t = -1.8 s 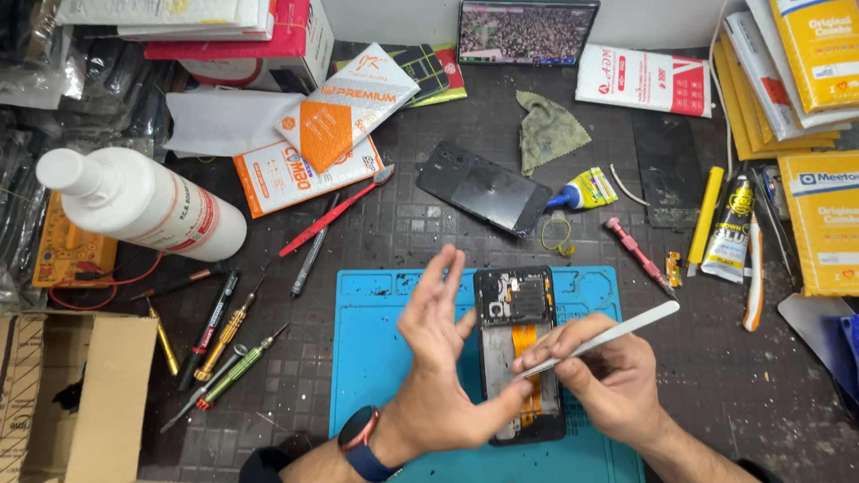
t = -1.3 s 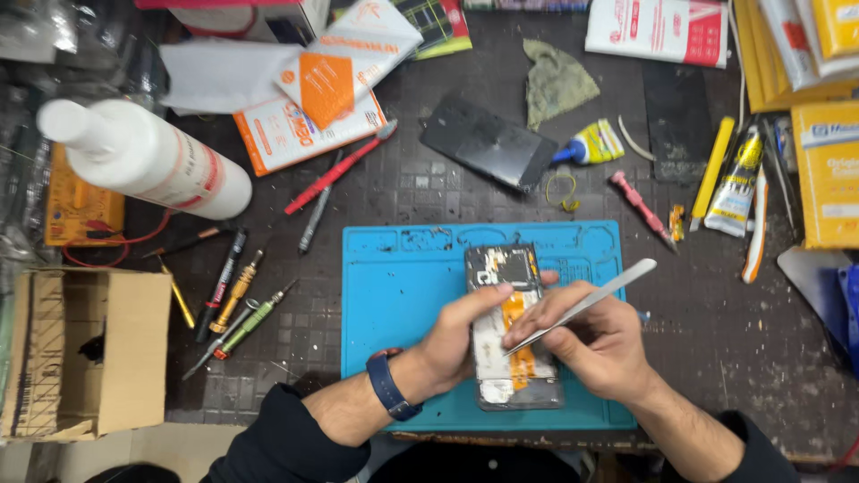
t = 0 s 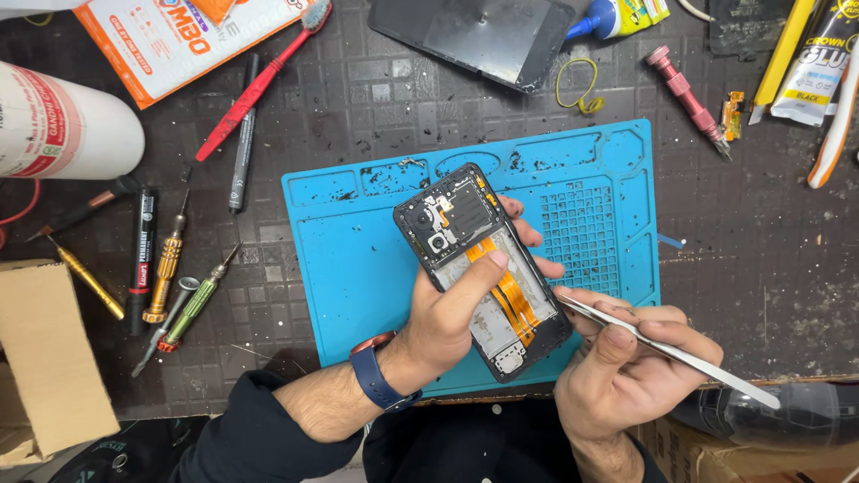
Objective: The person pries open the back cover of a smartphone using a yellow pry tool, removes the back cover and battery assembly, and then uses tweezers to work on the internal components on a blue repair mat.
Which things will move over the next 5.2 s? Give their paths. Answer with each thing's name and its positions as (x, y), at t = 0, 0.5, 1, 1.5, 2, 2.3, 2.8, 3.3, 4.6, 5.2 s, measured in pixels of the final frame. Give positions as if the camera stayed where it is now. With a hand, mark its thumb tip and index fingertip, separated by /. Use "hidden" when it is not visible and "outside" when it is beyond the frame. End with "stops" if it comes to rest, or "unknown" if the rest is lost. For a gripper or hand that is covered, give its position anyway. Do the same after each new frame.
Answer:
opened smartphone with orange flex cables: (483, 272) (480, 274) (479, 275) (475, 269) (486, 273) (488, 275) (473, 262) (458, 256) (448, 253) (445, 252)
silver metal tweezers: (666, 349) (659, 357) (640, 353) (635, 316) (641, 293) (640, 284) (626, 262) (615, 260) (565, 264) (562, 264)
left hand: (497, 255)/(515, 206) (494, 259)/(510, 212) (491, 262)/(508, 214) (488, 251)/(506, 204) (500, 260)/(528, 208) (505, 264)/(530, 211) (490, 258)/(511, 198) (481, 253)/(500, 189) (461, 237)/(487, 183) (457, 239)/(483, 183)
right hand: (615, 326)/(653, 323) (603, 323)/(642, 329) (589, 321)/(631, 330) (606, 305)/(619, 304) (623, 283)/(622, 295) (618, 276)/(621, 270) (594, 256)/(710, 222) (586, 276)/(598, 248) (569, 270)/(555, 243) (563, 274)/(562, 249)

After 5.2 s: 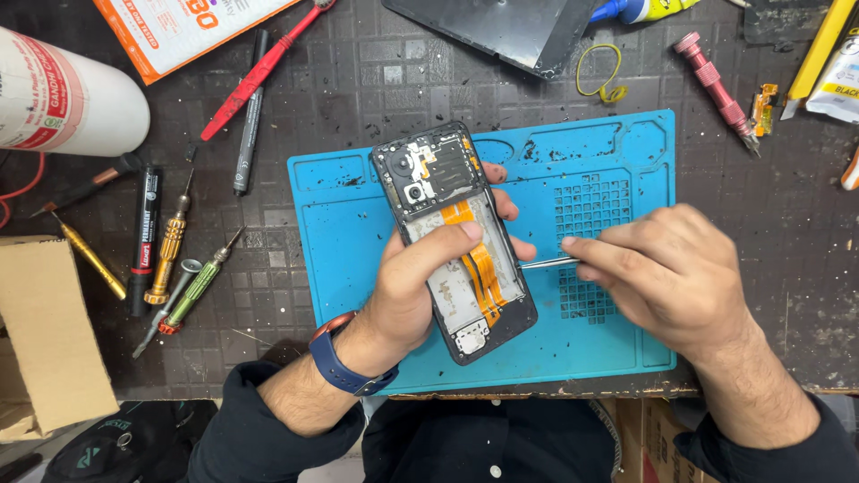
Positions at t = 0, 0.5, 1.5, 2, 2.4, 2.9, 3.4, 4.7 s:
silver metal tweezers: (574, 260) (573, 268) (575, 278) (569, 270) (570, 268) (567, 281) (558, 269) (564, 277)
right hand: (575, 271)/(575, 245) (578, 280)/(568, 252) (563, 290)/(561, 266) (568, 285)/(563, 251) (571, 285)/(574, 260) (566, 297)/(555, 265) (558, 282)/(550, 255) (562, 290)/(558, 261)

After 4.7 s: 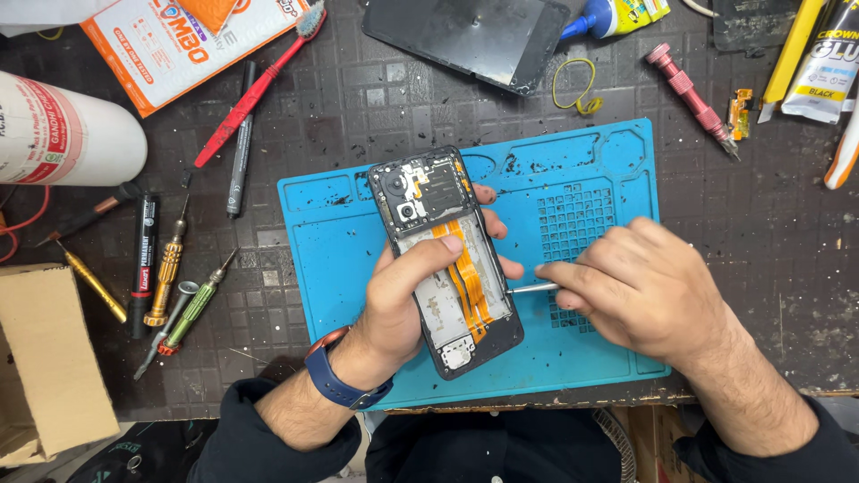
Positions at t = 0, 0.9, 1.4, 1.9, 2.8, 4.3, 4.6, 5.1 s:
opened smartphone with orange flex cables: (446, 263) (447, 263) (445, 262) (452, 259) (497, 273) (509, 299) stops
silver metal tweezers: (557, 286) (564, 290) (565, 295) (585, 280) (584, 235) (525, 193) (532, 193) (536, 211)
left hand: (446, 240)/(484, 192) (445, 242)/(484, 192) (441, 241)/(480, 190) (465, 240)/(488, 210) (498, 237)/(490, 170) (507, 217)/(500, 187) (501, 220)/(491, 212) (491, 234)/(485, 235)
right hand: (555, 299)/(550, 271) (555, 303)/(565, 277) (556, 308)/(566, 285) (574, 282)/(577, 262) (580, 237)/(588, 225) (538, 204)/(528, 180) (538, 202)/(534, 183) (539, 211)/(540, 194)

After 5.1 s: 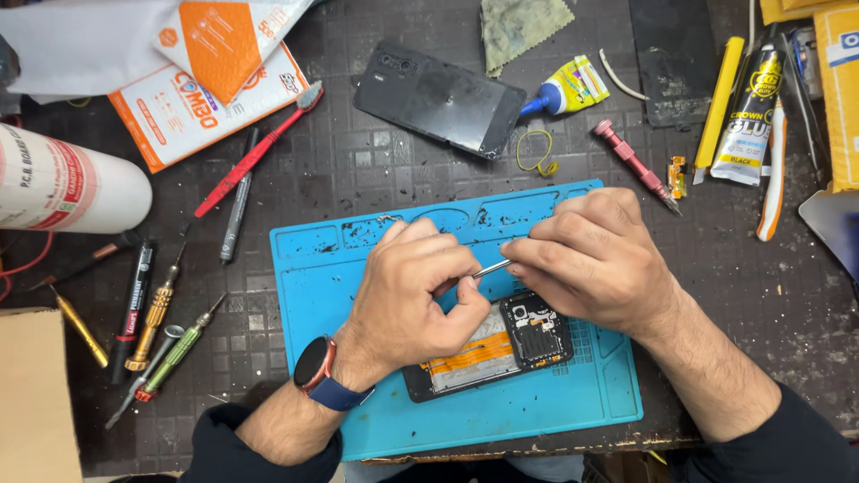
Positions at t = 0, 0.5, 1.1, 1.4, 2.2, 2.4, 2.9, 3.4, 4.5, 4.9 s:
silver metal tweezers: (509, 263) (514, 261) (517, 259) (520, 257) (566, 226) (558, 227) (513, 251) (516, 250) (508, 254) (513, 248)
left hand: (469, 284)/(463, 285) (468, 288)/(464, 291) (466, 289)/(460, 297) (467, 288)/(454, 296) (473, 273)/(468, 274) (472, 263)/(469, 257) (480, 269)/(480, 254) (475, 270)/(468, 270) (462, 271)/(446, 279) (474, 270)/(465, 258)
right hand: (512, 263)/(511, 248) (517, 256)/(519, 247) (519, 254)/(521, 244) (522, 254)/(526, 241) (571, 220)/(579, 214) (556, 221)/(562, 214) (522, 253)/(511, 233) (520, 254)/(511, 233) (515, 254)/(509, 239) (520, 249)/(516, 232)

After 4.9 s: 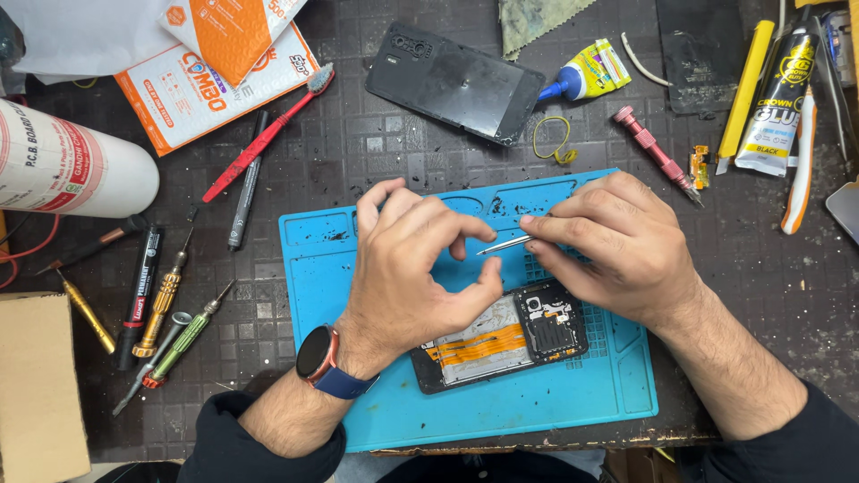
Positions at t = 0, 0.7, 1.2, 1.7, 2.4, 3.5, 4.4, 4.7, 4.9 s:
silver metal tweezers: (526, 239) (531, 239) (529, 249) (526, 248) (528, 242) (492, 410) (500, 406) (551, 285) (546, 239)
left hand: (486, 261)/(477, 248) (484, 260)/(472, 262) (475, 266)/(470, 269) (481, 262)/(470, 266) (476, 256)/(477, 252) (527, 224)/(504, 234) (528, 225)/(509, 241) (533, 289)/(507, 276) (523, 318)/(507, 286)
right hand: (533, 241)/(530, 222) (531, 243)/(530, 226) (527, 252)/(527, 237) (525, 252)/(526, 236) (530, 244)/(536, 232) (480, 429)/(414, 353) (488, 423)/(424, 356) (559, 296)/(551, 280) (554, 245)/(548, 228)

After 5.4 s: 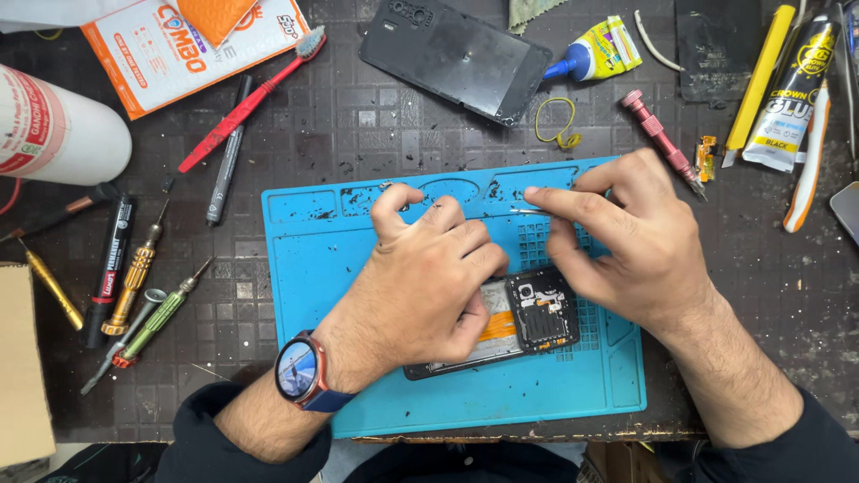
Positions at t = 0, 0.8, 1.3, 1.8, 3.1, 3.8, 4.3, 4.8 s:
silver metal tweezers: (546, 212) (522, 245) (515, 253) (509, 258) (505, 270) (508, 263) (509, 261) (505, 267)
left hand: (469, 301)/(485, 277) (495, 254)/(490, 243) (493, 272)/(486, 266) (489, 277)/(483, 273) (478, 286)/(471, 280) (489, 274)/(477, 276) (476, 274)/(469, 277) (464, 282)/(453, 287)
right hand: (562, 221)/(540, 196) (542, 254)/(524, 236) (541, 259)/(523, 246) (539, 263)/(514, 250) (537, 270)/(521, 257) stops

